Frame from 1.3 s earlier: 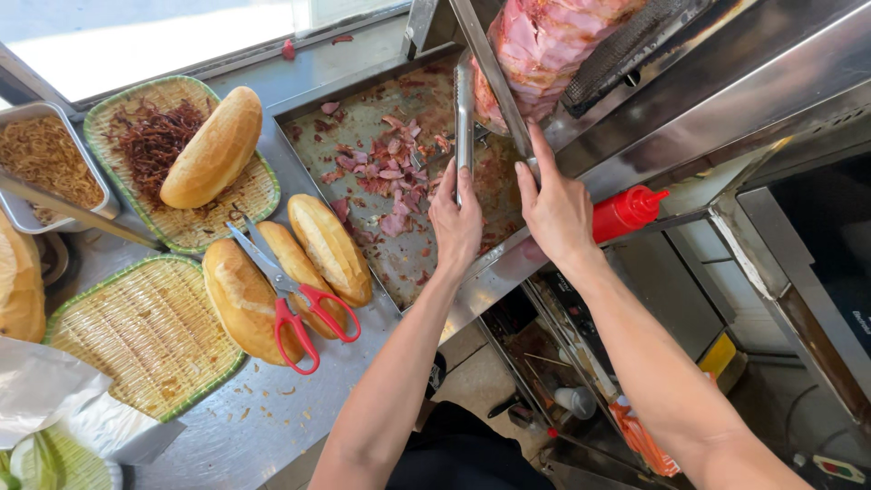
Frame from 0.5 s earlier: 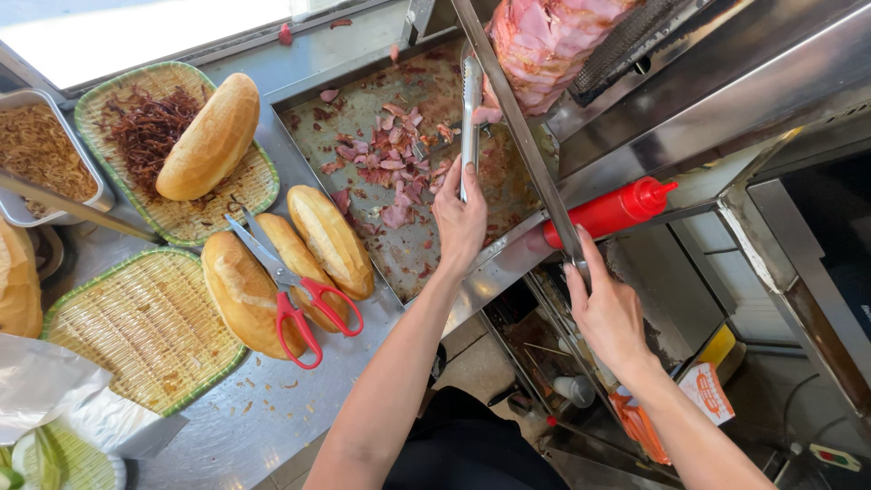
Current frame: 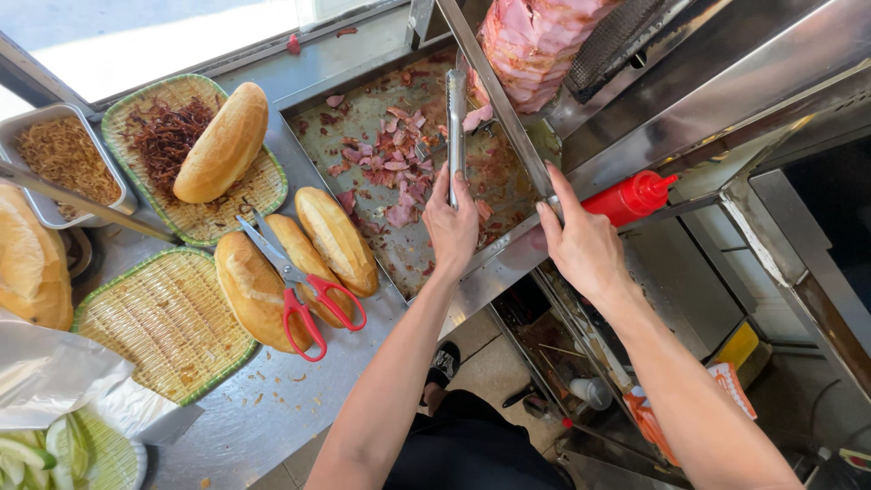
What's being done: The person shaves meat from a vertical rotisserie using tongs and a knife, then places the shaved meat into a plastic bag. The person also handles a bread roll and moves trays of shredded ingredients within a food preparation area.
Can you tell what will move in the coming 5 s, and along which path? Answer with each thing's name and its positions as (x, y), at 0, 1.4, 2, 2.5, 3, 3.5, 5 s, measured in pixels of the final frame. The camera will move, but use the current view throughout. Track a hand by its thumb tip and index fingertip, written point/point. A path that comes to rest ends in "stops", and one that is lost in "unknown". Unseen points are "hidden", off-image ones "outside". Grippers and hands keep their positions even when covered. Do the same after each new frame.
metal tongs: (456, 131) (450, 134) (445, 142) (440, 153) (436, 127) (410, 151) (499, 19)
long carving knife: (504, 109) (554, 235) (556, 232) (536, 208) (555, 227) (545, 214) (578, 69)
left hand: (461, 177)/(451, 162) (448, 172)/(442, 160) (434, 181)/(420, 156) (427, 183)/(424, 172) (423, 166)/(428, 162) (408, 191)/(420, 193) (489, 82)/(481, 64)
right hand: (547, 220)/(561, 168) (597, 362)/(613, 305) (602, 355)/(620, 302) (586, 343)/(599, 289) (610, 353)/(626, 301) (595, 342)/(610, 290) (592, 205)/(621, 153)

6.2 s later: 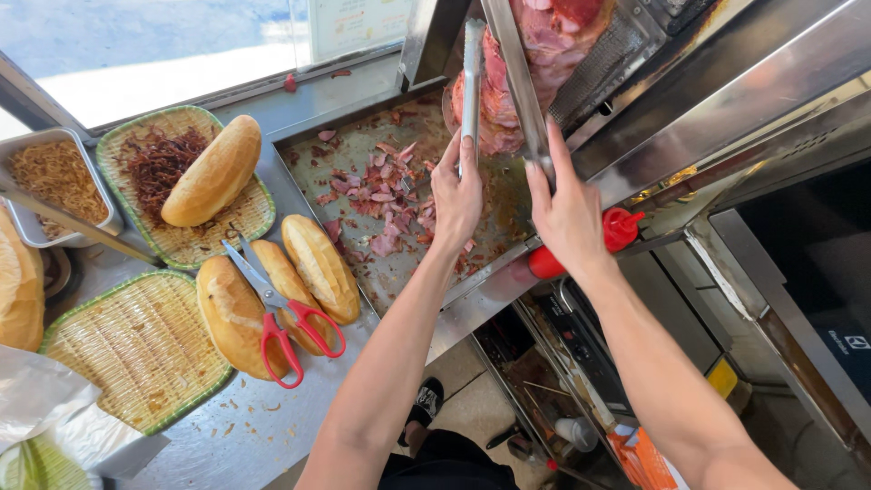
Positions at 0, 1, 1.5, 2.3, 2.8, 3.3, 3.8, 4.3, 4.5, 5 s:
metal tongs: (471, 90) (461, 108) (465, 112) (452, 140) (452, 140) (443, 158) (444, 168) (444, 175) stops
long carving knife: (523, 88) (528, 162) (521, 168) (511, 155) (496, 151) (494, 155) (497, 164) (515, 201) (501, 175) (524, 231)
bunch of shaved pink meat slices: hidden hidden hidden hidden (466, 121) (460, 135) (453, 133) (450, 124) (448, 126) (441, 122)
left hand: (468, 137)/(464, 123) (459, 152)/(459, 141) (464, 158)/(465, 146) (456, 179)/(452, 168) (455, 177)/(453, 168) (448, 192)/(440, 181) (444, 204)/(437, 189) (444, 210)/(434, 195) stops
right hand: (537, 175)/(557, 130) (550, 263)/(571, 216) (540, 260)/(562, 213) (540, 247)/(554, 205) (520, 247)/(537, 202) (522, 245)/(536, 202) (525, 240)/(536, 196) (548, 296)/(560, 248) (531, 266)/(545, 219) (571, 353)/(583, 298)

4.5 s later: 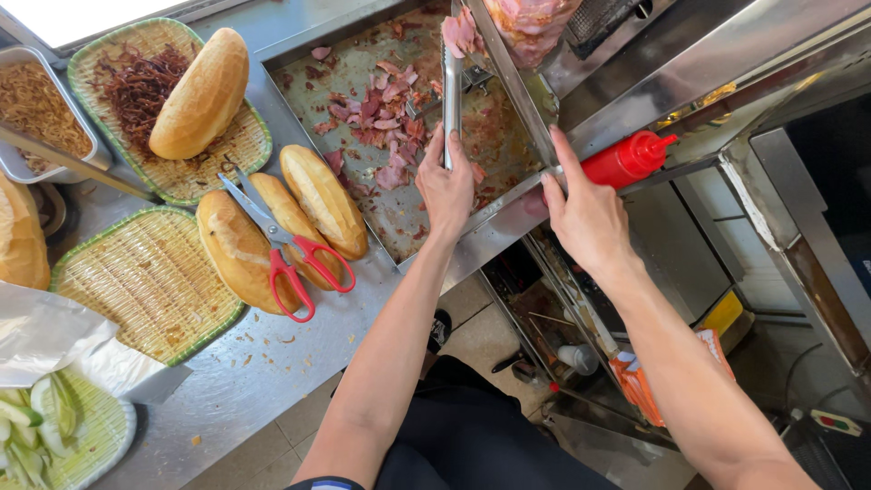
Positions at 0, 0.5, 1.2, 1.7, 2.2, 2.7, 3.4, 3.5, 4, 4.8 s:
metal tongs: (452, 93) (447, 94) (444, 110) (426, 148) (479, 79) outside outside outside outside (480, 18)
long carving knife: (519, 93) (543, 156) (524, 154) (548, 108) (588, 61) (587, 38) outside (574, 52) (575, 56) (544, 24)
bunch of shaved pink meat slices: (459, 34) (450, 30) (444, 51) (390, 99) hidden hidden hidden hidden hidden hidden
left hand: (455, 135)/(441, 120) (450, 132)/(447, 122) (443, 146)/(431, 125) (413, 153)/(433, 166) (474, 131)/(481, 118) (477, 69)/(470, 50) (491, 32)/(481, 19) (490, 32)/(482, 18) (490, 33)/(497, 22) (481, 74)/(479, 63)
right hand: (549, 194)/(566, 142) (587, 284)/(604, 227) (578, 294)/(590, 242) (583, 265)/(604, 217) (589, 210)/(631, 157) (588, 182)/(630, 130) (574, 125)/(606, 68) (583, 202)/(613, 150) (584, 194)/(616, 141) (560, 133)/(586, 78)

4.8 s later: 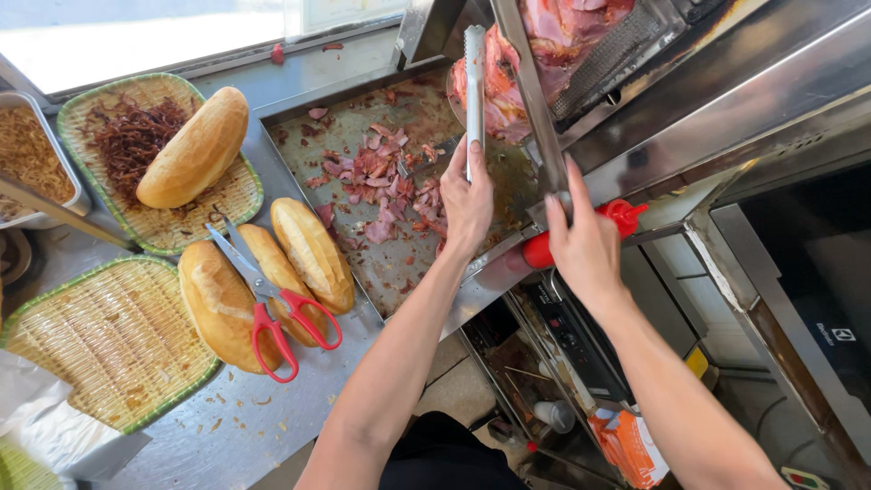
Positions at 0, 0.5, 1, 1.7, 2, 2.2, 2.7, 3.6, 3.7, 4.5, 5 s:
metal tongs: (475, 95) (475, 101) (458, 105) (464, 123) (462, 123) (459, 132) (442, 145) (438, 135) (438, 138) (466, 144) (495, 44)
long carving knife: (535, 106) (516, 90) (535, 144) (522, 149) (511, 143) (496, 132) (491, 114) (527, 192) (547, 222) (581, 125) (586, 134)
left hand: (475, 144)/(472, 133) (479, 150)/(477, 138) (459, 154)/(454, 142) (466, 169)/(463, 156) (461, 165)/(459, 154) (463, 170)/(463, 158) (445, 185)/(438, 170) (442, 175)/(434, 163) (438, 175)/(430, 162) (464, 186)/(447, 164) (483, 100)/(474, 82)
right hand: (548, 201)/(571, 155) (525, 175)/(546, 133) (550, 255)/(573, 214) (534, 253)/(552, 210) (532, 251)/(552, 207) (522, 239)/(536, 196) (513, 200)/(529, 159) (592, 323)/(601, 271) (612, 349)/(621, 293) (588, 269)/(621, 223) (595, 284)/(627, 241)

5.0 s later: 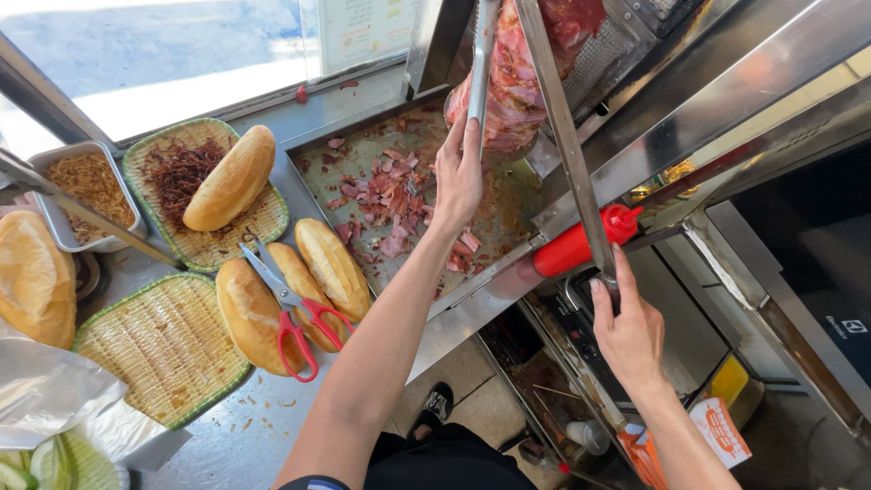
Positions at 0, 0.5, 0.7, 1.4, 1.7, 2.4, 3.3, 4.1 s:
metal tongs: (480, 71) (478, 84) (479, 89) (471, 105) (470, 111) (469, 122) (459, 132) (447, 156)
long carving knife: (569, 143) (554, 152) (537, 111) (530, 115) (538, 159) (518, 143) (508, 169) (507, 188)
left hand: (473, 120)/(467, 105) (472, 123)/(469, 112) (474, 126)/(484, 122) (469, 144)/(468, 131) (469, 147)/(468, 135) (471, 158)/(473, 146) (459, 164)/(459, 155) (452, 198)/(450, 185)
right hand: (590, 282)/(618, 238) (574, 271)/(595, 228) (548, 185)/(568, 141) (536, 180)/(557, 135) (553, 243)/(573, 197) (533, 224)/(549, 186) (531, 249)/(545, 208) (531, 276)/(545, 233)

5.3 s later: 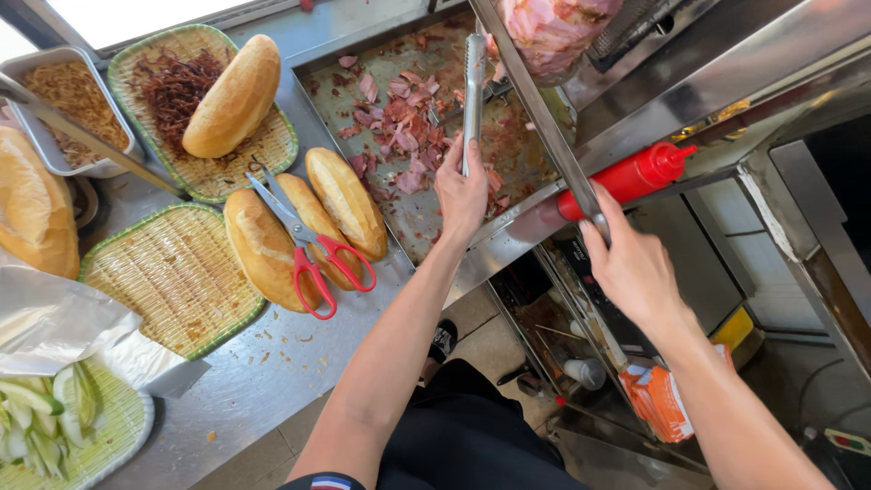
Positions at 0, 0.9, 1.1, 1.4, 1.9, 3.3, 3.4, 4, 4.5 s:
metal tongs: (472, 101) (467, 103) (467, 102) (464, 103) (461, 100) (394, 175) (391, 167) (449, 177) (666, 318)
long carving knife: (542, 120) (534, 97) (557, 136) (570, 158) (579, 167) (481, 137) (460, 146) (476, 262) (672, 423)
left hand: (473, 144)/(466, 135) (461, 148)/(470, 148) (460, 145)/(461, 142) (458, 144)/(456, 141) (456, 141)/(462, 140) (387, 214)/(389, 207) (381, 209)/(386, 202) (436, 212)/(431, 207) (640, 335)/(623, 313)
right hand: (586, 232)/(598, 186) (591, 219)/(602, 173) (611, 249)/(622, 197) (626, 280)/(638, 229) (660, 305)/(667, 251) (512, 251)/(521, 217) (503, 272)/(507, 238) (534, 383)/(532, 339) outside

